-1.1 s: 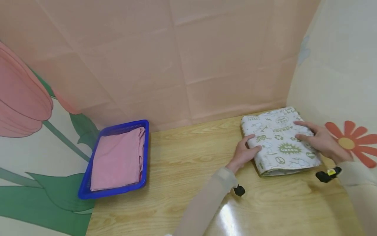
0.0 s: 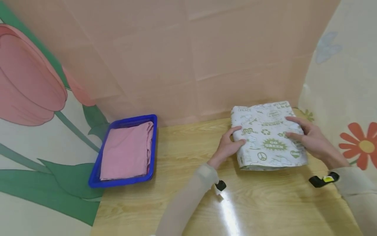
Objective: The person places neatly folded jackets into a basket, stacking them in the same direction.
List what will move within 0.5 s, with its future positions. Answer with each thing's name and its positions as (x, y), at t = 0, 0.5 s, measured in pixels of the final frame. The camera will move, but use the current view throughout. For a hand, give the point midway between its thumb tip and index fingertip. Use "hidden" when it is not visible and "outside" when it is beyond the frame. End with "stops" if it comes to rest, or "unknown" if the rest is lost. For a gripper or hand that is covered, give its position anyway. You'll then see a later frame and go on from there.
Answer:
folded white jacket with green print: (267, 134) (255, 134)
left hand: (251, 133) (239, 132)
right hand: (293, 124) (282, 123)

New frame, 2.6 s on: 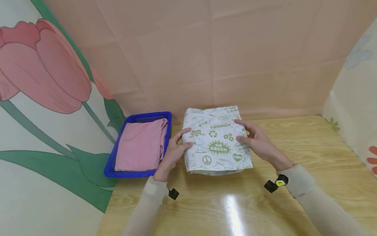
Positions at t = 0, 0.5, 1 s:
folded white jacket with green print: (216, 138) (204, 139) (192, 138)
left hand: (199, 136) (187, 136) (175, 135)
right hand: (242, 128) (229, 129) (218, 127)

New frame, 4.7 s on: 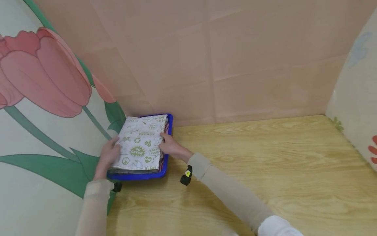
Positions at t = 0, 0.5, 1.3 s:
left hand: (124, 140) (130, 137) (151, 133)
right hand: (167, 140) (168, 138) (186, 135)

